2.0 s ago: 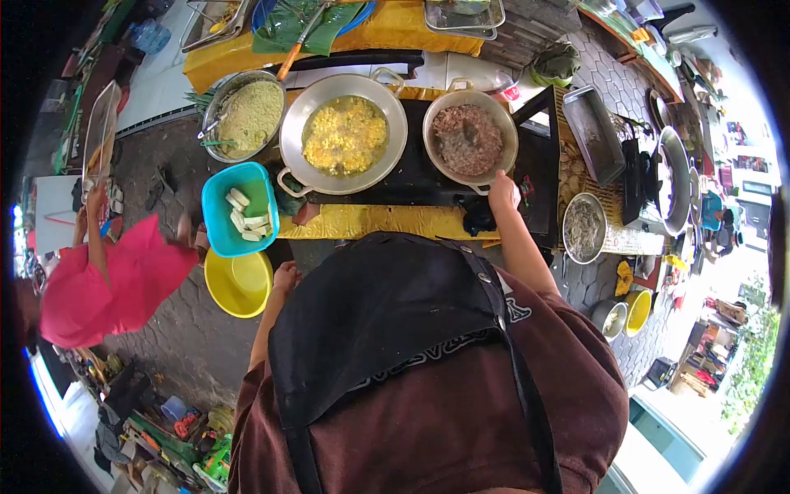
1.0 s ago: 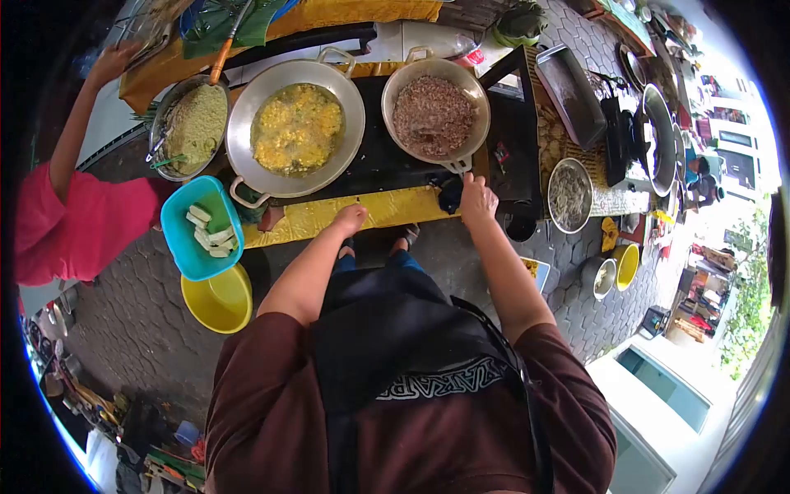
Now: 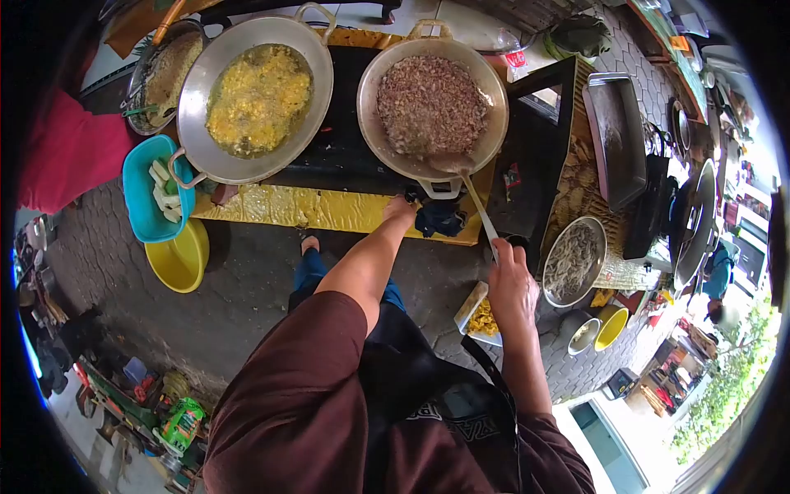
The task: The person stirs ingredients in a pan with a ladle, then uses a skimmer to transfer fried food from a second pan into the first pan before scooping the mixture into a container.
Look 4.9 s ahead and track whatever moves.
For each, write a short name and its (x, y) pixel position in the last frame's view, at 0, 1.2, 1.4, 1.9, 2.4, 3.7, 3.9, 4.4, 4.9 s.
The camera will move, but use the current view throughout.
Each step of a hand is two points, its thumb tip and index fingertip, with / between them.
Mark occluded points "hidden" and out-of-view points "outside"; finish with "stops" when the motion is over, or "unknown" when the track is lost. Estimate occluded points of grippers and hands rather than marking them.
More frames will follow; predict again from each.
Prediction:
long metal ladle: (473, 195) (490, 142) (506, 140) (489, 111) (448, 67) (386, 173) (414, 185) (482, 153) (503, 154)
left hand: (416, 205)/(404, 200) (416, 200)/(406, 195) (417, 202)/(405, 194) (332, 267)/(326, 264) (276, 290)/(276, 289) (185, 251)/(187, 251) (186, 253)/(188, 252) (188, 254)/(190, 252) (199, 273)/(201, 270)
right hand: (499, 267)/(501, 244) (515, 207)/(513, 184) (529, 205)/(530, 182) (528, 156)/(523, 139) (483, 69)/(483, 58) (401, 224)/(410, 208) (434, 235)/(445, 216) (498, 202)/(503, 197) (513, 194)/(515, 191)

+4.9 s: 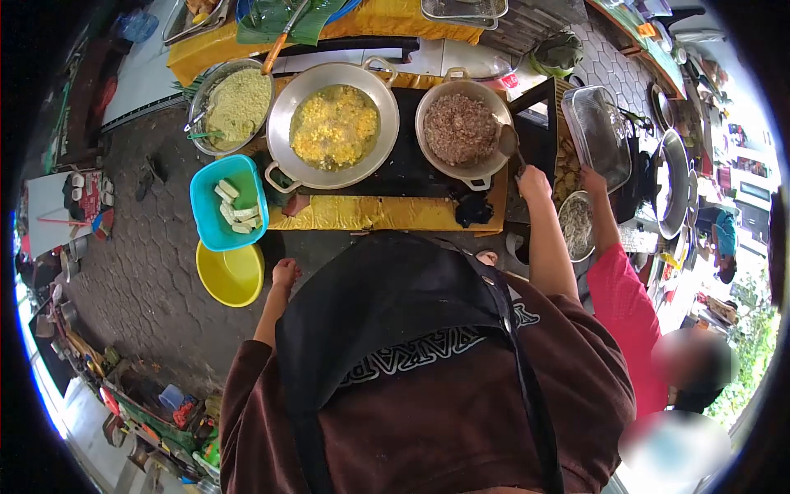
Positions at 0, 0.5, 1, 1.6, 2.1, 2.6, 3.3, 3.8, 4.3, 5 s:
long metal ladle: (516, 153) (514, 136) (499, 159) (480, 170) (497, 137) (476, 162) (486, 173) (447, 150) (500, 141) (495, 127)
left hand: (295, 260)/(294, 259) (301, 261)/(299, 259) (300, 267)/(300, 265) (298, 260)/(298, 258) (291, 263)/(292, 261) (294, 273)/(295, 271) (264, 247)/(265, 248) (236, 245)/(240, 244) (243, 248)/(244, 247) (284, 250)/(285, 247)
right hand: (526, 176)/(527, 174) (527, 160)/(524, 151) (518, 179)/(514, 172) (500, 192)/(498, 183) (513, 157)/(512, 147) (483, 181)/(485, 173) (490, 204)/(492, 192) (452, 191)/(459, 176) (501, 157)/(503, 164) (514, 157)/(508, 148)

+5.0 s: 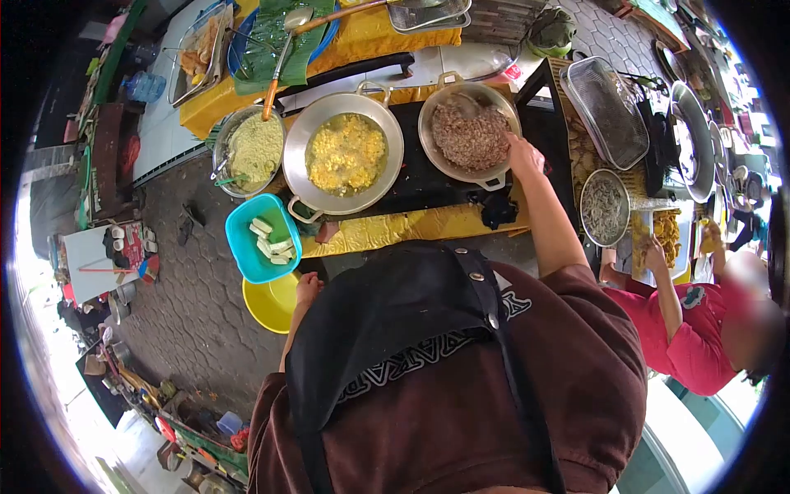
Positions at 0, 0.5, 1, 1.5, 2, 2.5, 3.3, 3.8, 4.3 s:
long metal ladle: (490, 123) (513, 146) (487, 170) (481, 155) (471, 164) (499, 160) (493, 126) (457, 149) (474, 174)
left hand: (317, 276)/(318, 273) (326, 284)/(325, 282) (328, 277)/(328, 273) (321, 285)/(322, 283) (317, 276)/(318, 274) (314, 288)/(315, 286) (319, 294)/(319, 291) (320, 282)/(320, 279) (324, 276)/(326, 274)
right hand: (516, 149)/(509, 141) (530, 173)/(526, 159) (496, 186)/(497, 176) (500, 184)/(497, 167) (496, 198)/(492, 181) (504, 202)/(506, 188) (500, 147)/(505, 157) (476, 177)/(478, 168) (500, 205)/(498, 186)

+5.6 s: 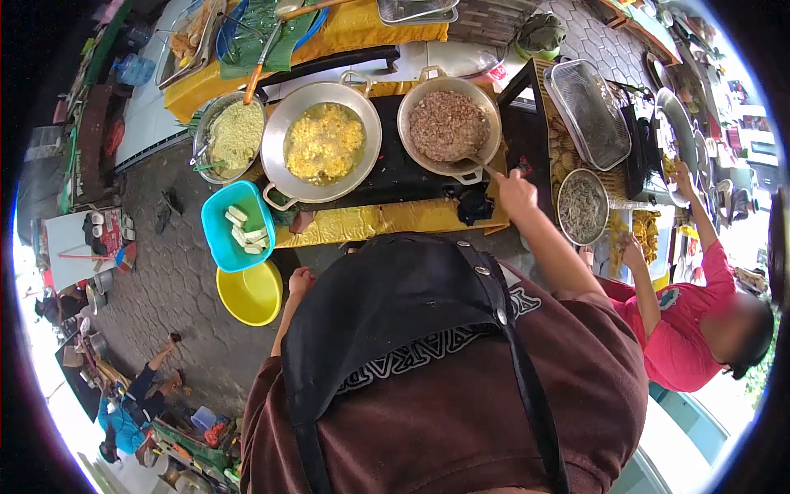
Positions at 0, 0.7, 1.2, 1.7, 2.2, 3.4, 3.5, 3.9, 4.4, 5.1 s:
long metal ladle: (479, 164) (477, 118) (461, 104) (476, 138) (462, 157) (507, 139) (496, 133) (499, 128) (496, 149) (444, 150)
left hand: (307, 269)/(309, 267) (308, 273)/(308, 270) (307, 282)/(308, 281) (311, 271)/(312, 268) (361, 215)/(364, 220) (452, 200)/(446, 195) (451, 201)/(447, 195) (377, 270)/(378, 270) (307, 277)/(310, 275) (271, 271)/(273, 267)
right hand: (507, 187)/(505, 180) (507, 134)/(501, 128) (496, 106)/(491, 104) (503, 158)/(500, 151) (484, 196)/(483, 178) (516, 180)/(520, 165) (508, 168)/(510, 157) (511, 169)/(512, 155) (504, 185)/(508, 176) (448, 171)/(452, 165)

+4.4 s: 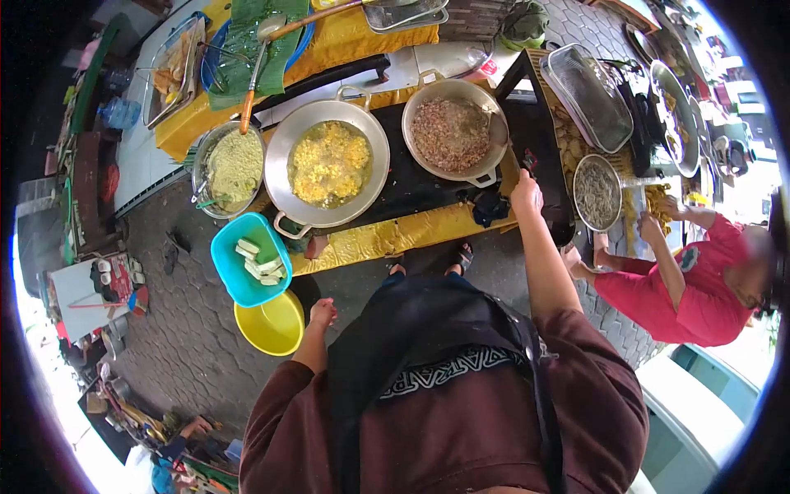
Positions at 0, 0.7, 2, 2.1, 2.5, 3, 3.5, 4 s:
long metal ladle: (509, 148) (456, 155) (475, 126) (486, 123) (451, 139) (466, 181) (450, 174) (469, 172)
left hand: (331, 303)/(334, 300) (292, 302)/(294, 297) (319, 314)/(320, 309) (321, 316)/(322, 311) (328, 316)/(330, 311) (327, 302)/(328, 297) stops
right hand: (522, 184)/(524, 174) (463, 177)/(466, 169) (489, 138)/(496, 141) (492, 130)/(499, 136) (475, 162)/(474, 147) (500, 220)/(492, 198) (478, 208)/(472, 189) (495, 206)/(490, 190)

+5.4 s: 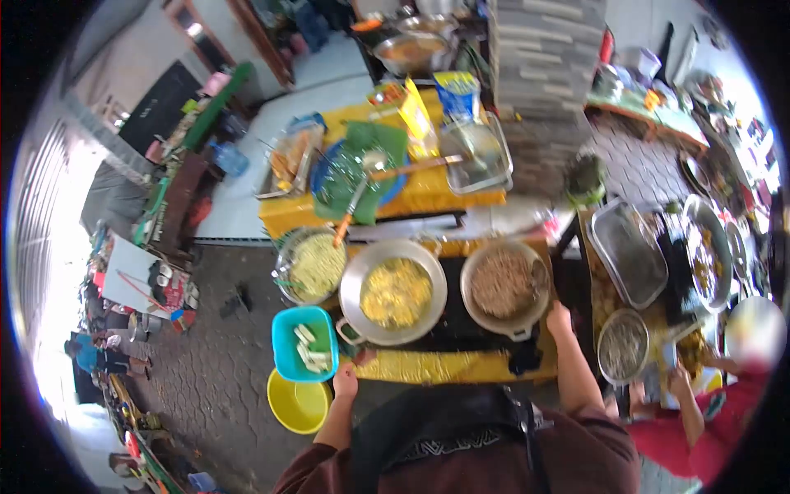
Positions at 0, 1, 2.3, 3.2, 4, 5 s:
long metal ladle: (546, 287) (524, 287) (524, 296) (511, 332) (497, 298) (520, 312)
wooden-handled skimmer: (444, 161) (445, 161) (436, 150) (421, 163) (432, 167) (442, 205)
left hand: (352, 370)/(352, 366) (398, 182)/(392, 173) (416, 203)/(408, 196) (413, 236)/(400, 237) (421, 238)/(410, 242) (418, 283)/(410, 282)
right hand: (551, 312)/(553, 301) (536, 318)/(537, 306) (533, 335)/(534, 320) (522, 351)/(522, 344) (499, 329)/(504, 320) (528, 348)/(531, 334)

